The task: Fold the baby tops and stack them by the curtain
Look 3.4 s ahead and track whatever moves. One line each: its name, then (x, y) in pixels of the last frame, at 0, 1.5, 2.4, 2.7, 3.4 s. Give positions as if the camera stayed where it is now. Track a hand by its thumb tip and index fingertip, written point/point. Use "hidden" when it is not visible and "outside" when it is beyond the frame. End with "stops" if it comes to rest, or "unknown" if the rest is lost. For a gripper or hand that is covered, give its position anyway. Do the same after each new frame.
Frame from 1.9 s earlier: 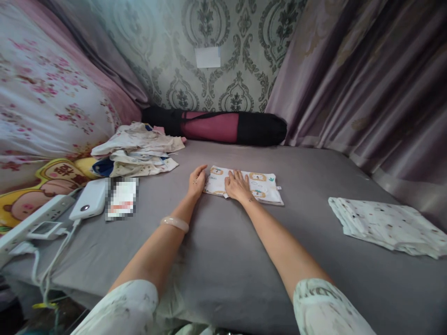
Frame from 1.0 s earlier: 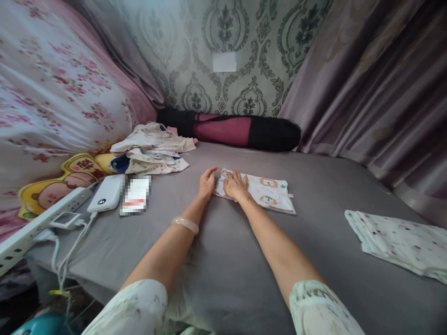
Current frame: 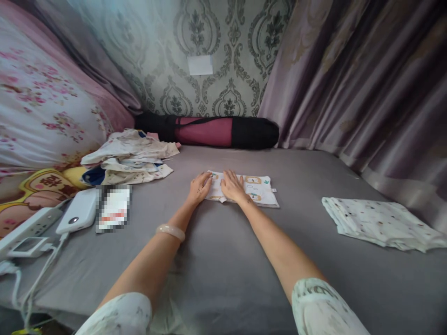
left hand: (210, 179)/(214, 174) (218, 186)/(217, 178) stops
right hand: (222, 179)/(223, 172) (240, 182)/(242, 176) (254, 184)/(257, 178) (258, 183)/(263, 177) (244, 188)/(246, 179)

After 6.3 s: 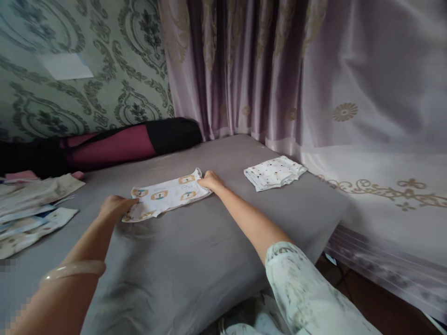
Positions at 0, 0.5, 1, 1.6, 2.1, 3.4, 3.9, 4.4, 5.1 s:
white baby top with orange lion print: (170, 195) (184, 187) (249, 169) (280, 161) (278, 166) (275, 170) (269, 170) stops
right hand: (198, 183)/(202, 180) (210, 175)/(212, 175) (272, 155)/(274, 154) (297, 146)/(299, 147) (301, 149)/(300, 147) (283, 159)/(281, 156) (265, 164)/(265, 161) (259, 166)/(257, 160) (217, 174)/(216, 170)

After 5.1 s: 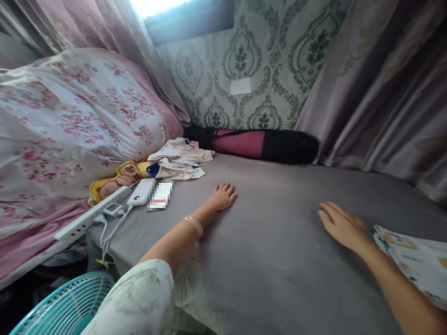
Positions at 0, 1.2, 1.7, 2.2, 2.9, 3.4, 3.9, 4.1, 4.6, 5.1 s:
pale pink long-sleeved baby top: (178, 153) (181, 150) (189, 146) (230, 166) (258, 189) (280, 205) (279, 209) (275, 210) (267, 203) (267, 203)
left hand: (237, 194)/(235, 187) (163, 156)/(160, 155) (179, 140)/(178, 138) (235, 151)/(235, 154) (261, 179)/(261, 179) (267, 197)/(270, 191) (279, 197)/(276, 200) (283, 197)/(277, 201) (254, 193)/(252, 195) (247, 195)/(241, 199)
right hand: (324, 213)/(321, 206) (248, 210)/(251, 201) (249, 211)/(252, 201) (251, 210)/(252, 200) (285, 191)/(280, 195) (318, 198)/(320, 207) (289, 198)/(283, 193) (280, 203)/(276, 196) (282, 199)/(284, 202) (284, 200)/(286, 203)

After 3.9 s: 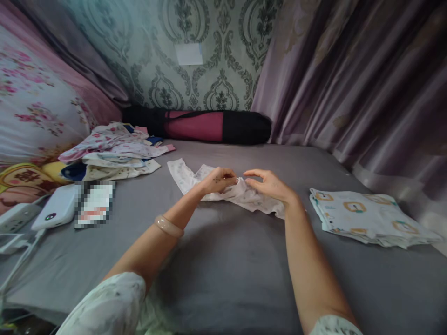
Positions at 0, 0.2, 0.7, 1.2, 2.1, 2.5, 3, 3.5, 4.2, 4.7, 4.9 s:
pale pink long-sleeved baby top: (239, 193) (235, 194) (228, 189) (228, 188) (216, 190) (221, 169) (220, 132) (228, 147) (231, 146) (232, 148) (226, 161)
left hand: (239, 180)/(236, 183) (242, 180)/(237, 184) (214, 181)/(213, 182) (208, 183)/(202, 189) (177, 162)/(181, 166) (188, 132)/(186, 135) (187, 86)/(184, 90) unknown
right hand: (248, 180)/(242, 176) (240, 186)/(236, 180) (242, 181)/(244, 184) (244, 181)/(247, 184) (278, 193)/(270, 187) (267, 146)/(277, 151) (283, 94)/(282, 101) (279, 103)/(275, 113) (273, 109)/(275, 117) (274, 111)/(279, 122) (289, 118)/(291, 128)

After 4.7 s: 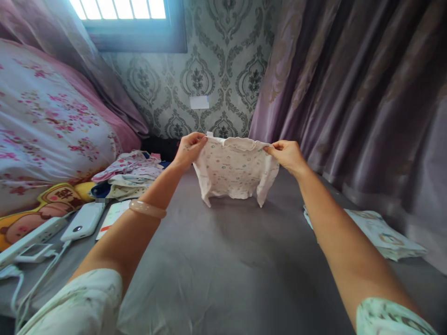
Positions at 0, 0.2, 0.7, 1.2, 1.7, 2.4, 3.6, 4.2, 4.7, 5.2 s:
pale pink long-sleeved baby top: (233, 169) (229, 178) (227, 234) (225, 239) (226, 216) (227, 209) (231, 206) stops
left hand: (207, 139)/(208, 142) (197, 139)/(196, 143) (205, 184)/(203, 185) (208, 193)/(208, 194) (209, 182)/(209, 183) (215, 181)/(215, 180) (231, 182)/(231, 180) (251, 191)/(253, 188) stops
right hand: (261, 144)/(267, 151) (270, 150)/(273, 156) (252, 189)/(257, 191) (247, 198)/(248, 199) (245, 187)/(248, 188) (242, 181)/(242, 181) (270, 195)/(272, 199) (283, 200)/(282, 200) (293, 201)/(291, 198) (276, 190)/(278, 187)

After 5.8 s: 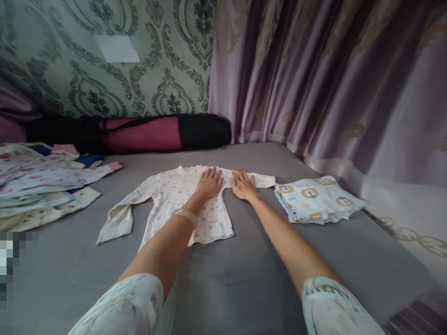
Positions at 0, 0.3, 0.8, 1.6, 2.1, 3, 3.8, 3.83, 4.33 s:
left hand: (222, 179)/(221, 171) (222, 180)/(221, 171) (206, 188)/(204, 176) (119, 210)/(109, 218) (104, 207)/(108, 204) (89, 207)/(80, 206) (76, 198)/(76, 196) (76, 199)/(76, 197) (82, 199)/(74, 199)
right hand: (231, 179)/(233, 172) (246, 179)/(248, 173) (222, 176)/(224, 167) (190, 177)/(194, 166) (156, 182)/(161, 174) (153, 185)/(157, 176) (151, 186)/(156, 177) (151, 186)/(156, 177) (179, 174)/(179, 166)

